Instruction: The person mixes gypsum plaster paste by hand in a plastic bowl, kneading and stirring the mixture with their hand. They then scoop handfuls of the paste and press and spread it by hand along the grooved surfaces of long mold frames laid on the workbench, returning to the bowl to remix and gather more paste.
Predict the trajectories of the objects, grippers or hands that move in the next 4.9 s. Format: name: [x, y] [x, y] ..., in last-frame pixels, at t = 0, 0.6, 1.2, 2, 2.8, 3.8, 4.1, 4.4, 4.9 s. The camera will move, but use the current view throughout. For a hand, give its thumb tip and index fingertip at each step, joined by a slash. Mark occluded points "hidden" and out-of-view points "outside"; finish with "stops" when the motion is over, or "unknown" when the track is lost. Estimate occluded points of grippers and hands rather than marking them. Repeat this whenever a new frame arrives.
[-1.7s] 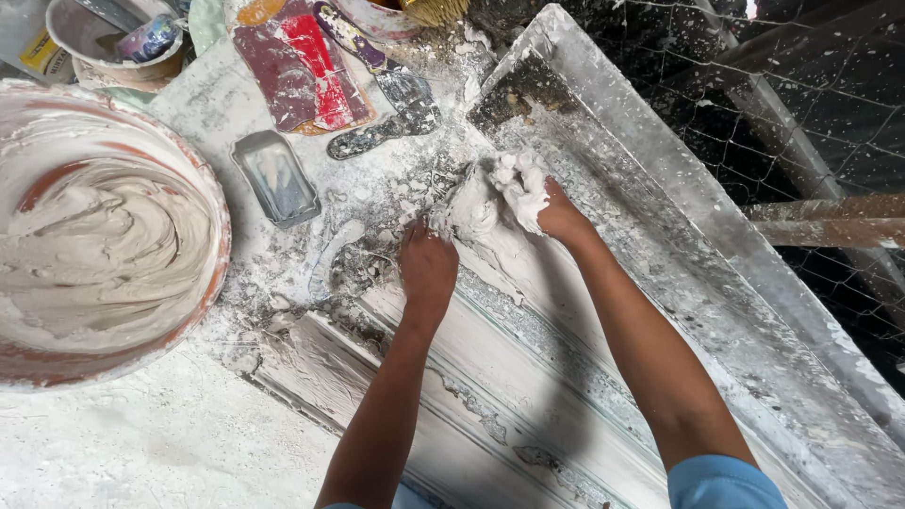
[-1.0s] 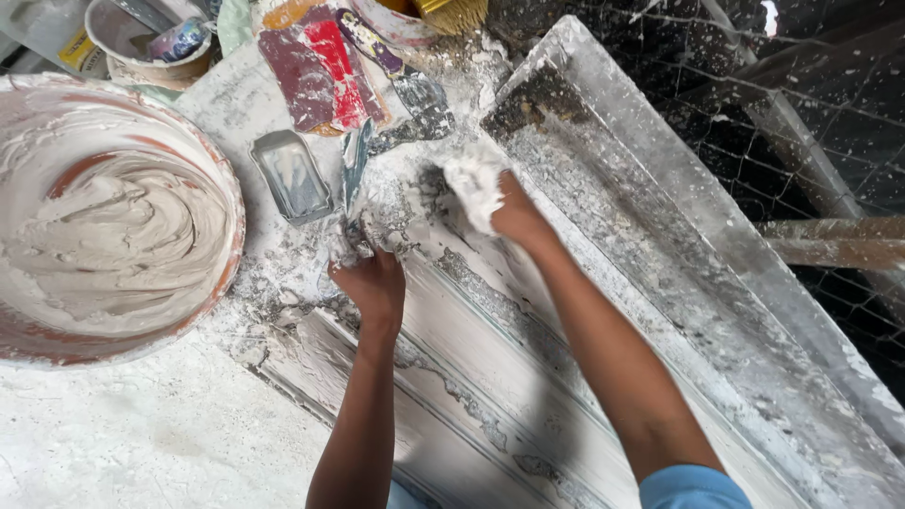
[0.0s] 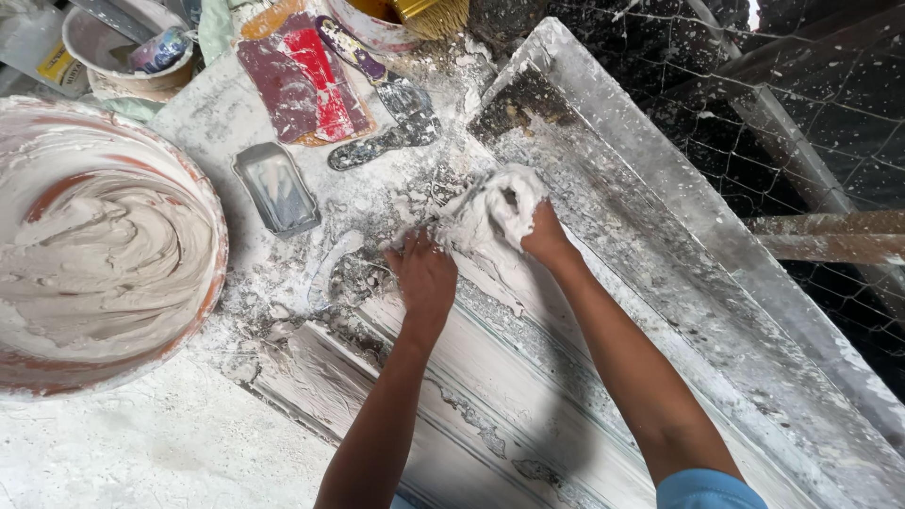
plaster-coated blue profile scraper: [452, 212] [470, 233] [460, 225] [609, 358] outside outside outside outside outside
left hand: [441, 252]/[437, 239] [456, 266]/[450, 255] [450, 256]/[439, 240] [590, 387]/[590, 370] outside outside outside outside outside
right hand: [490, 200]/[495, 175] [473, 244]/[485, 182] [465, 235]/[474, 180] [606, 374]/[620, 322] outside/[808, 500] outside outside outside outside

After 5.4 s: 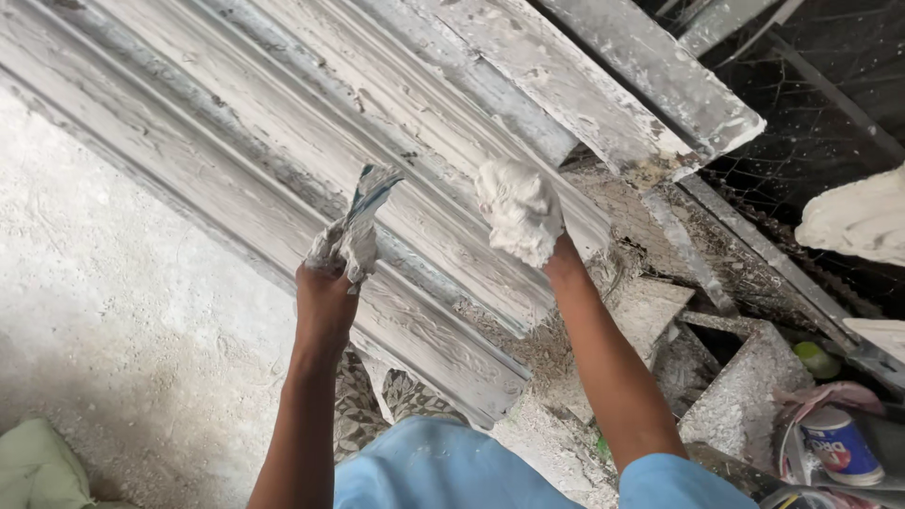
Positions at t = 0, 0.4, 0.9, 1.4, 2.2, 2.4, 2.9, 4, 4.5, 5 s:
plaster-coated blue profile scraper: [362, 212] [347, 226] [314, 206] [45, 67] outside outside outside outside outside outside
left hand: [372, 249]/[365, 229] [357, 263]/[353, 245] [317, 240]/[317, 224] [47, 95]/[56, 82] outside outside outside outside outside outside
right hand: [514, 188]/[494, 169] [500, 278]/[498, 246] [455, 241]/[445, 221] [188, 1]/outside outside outside outside outside outside outside

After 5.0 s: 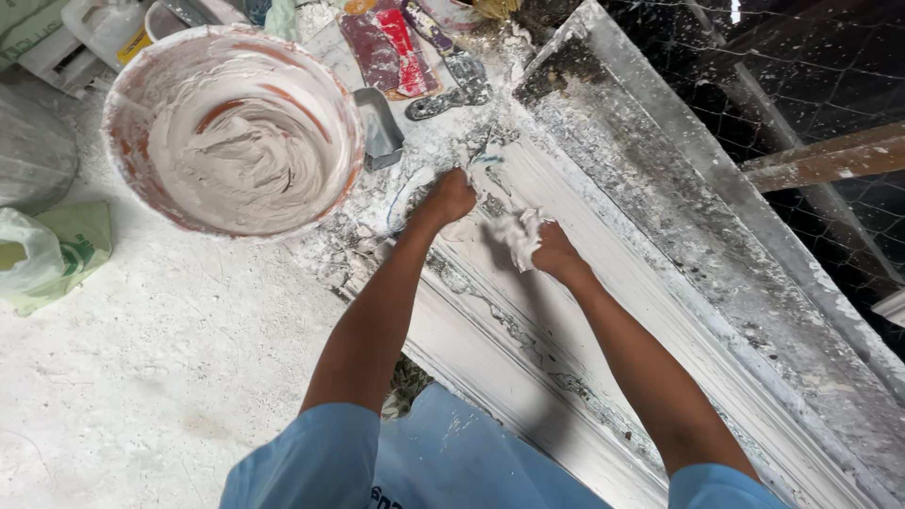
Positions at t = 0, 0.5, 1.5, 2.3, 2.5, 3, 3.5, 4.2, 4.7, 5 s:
plaster-coated blue profile scraper: [478, 158] [428, 114] [164, 81] [242, 107] [245, 106] [246, 116] [245, 125] [145, 154] [341, 223] [424, 240]
left hand: [478, 183]/[467, 185] [415, 166]/[410, 178] [206, 145]/[218, 152] [270, 178]/[278, 191] [263, 181]/[272, 187] [273, 180]/[282, 195] [286, 181]/[297, 201] [201, 221]/[197, 235] [345, 267]/[326, 239] [428, 255]/[422, 272]
right hand: [509, 237]/[510, 224] [484, 141]/[489, 128] [266, 153]/[270, 140] [351, 215]/[352, 203] [342, 196]/[341, 189] [345, 224]/[344, 220] [333, 229]/[330, 226] [507, 208]/[514, 187] [485, 279]/[484, 239] [487, 291]/[485, 248]

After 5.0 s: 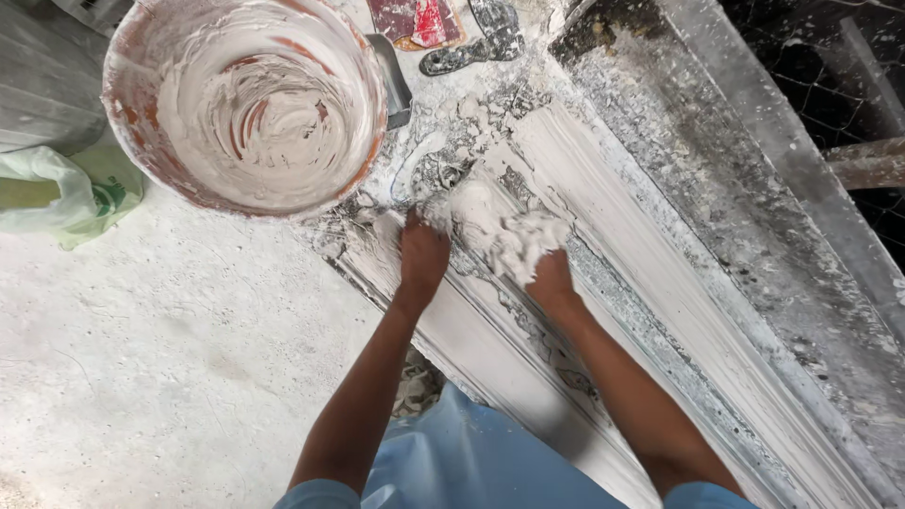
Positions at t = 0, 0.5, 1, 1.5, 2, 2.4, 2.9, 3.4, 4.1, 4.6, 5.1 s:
plaster-coated blue profile scraper: [441, 209] [457, 206] [460, 207] [536, 287] [609, 374] [687, 456] outside outside outside outside outside
left hand: [444, 226]/[437, 243] [459, 250]/[455, 237] [451, 249]/[445, 241] [519, 321]/[513, 314] [593, 392]/[594, 378] [667, 470]/[665, 446] outside outside outside outside outside
right hand: [504, 271]/[506, 224] [495, 230]/[497, 181] [483, 224]/[484, 173] [540, 292]/[541, 247] [619, 380]/[625, 341] [699, 462]/[705, 429] outside outside outside outside outside

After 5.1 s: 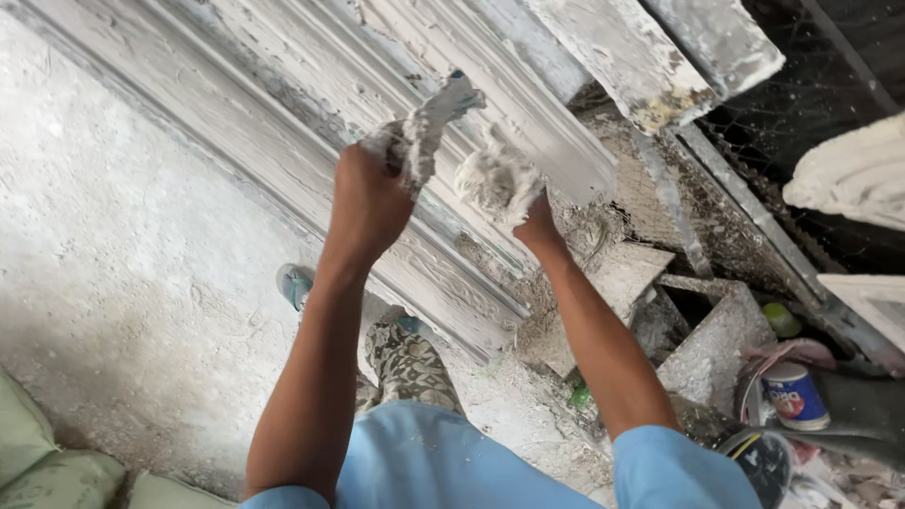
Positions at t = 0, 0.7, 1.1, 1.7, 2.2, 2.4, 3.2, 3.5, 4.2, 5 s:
plaster-coated blue profile scraper: [431, 124] [364, 165] [259, 112] outside outside outside outside outside outside outside
left hand: [418, 157]/[418, 152] [359, 191]/[362, 182] [256, 144]/[264, 139] outside outside outside outside outside outside outside
right hand: [497, 192]/[510, 174] [521, 247]/[521, 229] [356, 82]/[347, 59] outside outside outside outside outside outside outside

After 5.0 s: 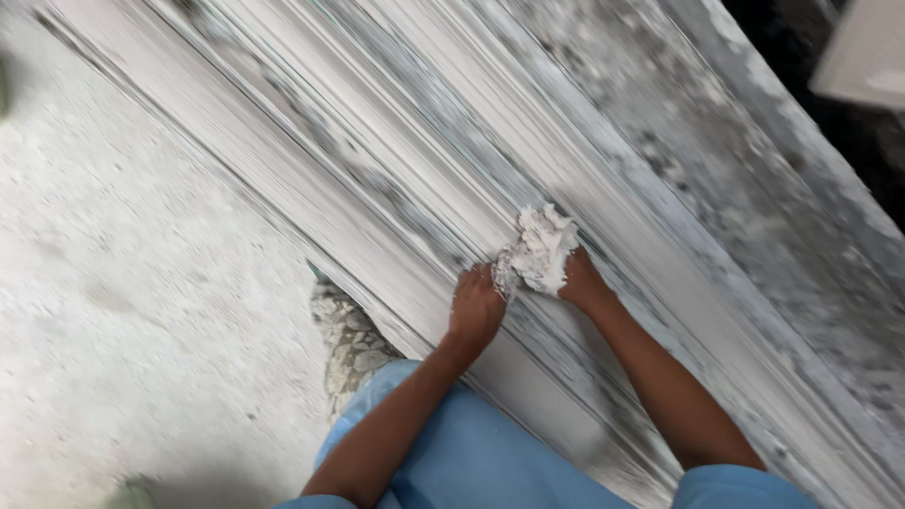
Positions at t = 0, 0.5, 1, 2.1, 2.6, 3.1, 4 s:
plaster-coated blue profile scraper: [515, 266] [646, 390] [767, 502] outside outside outside outside
left hand: [502, 290]/[504, 272] [634, 411]/[625, 389] outside/[743, 505] outside outside outside outside
right hand: [521, 273]/[527, 222] [656, 396]/[661, 359] [782, 498]/[788, 470] outside outside outside outside

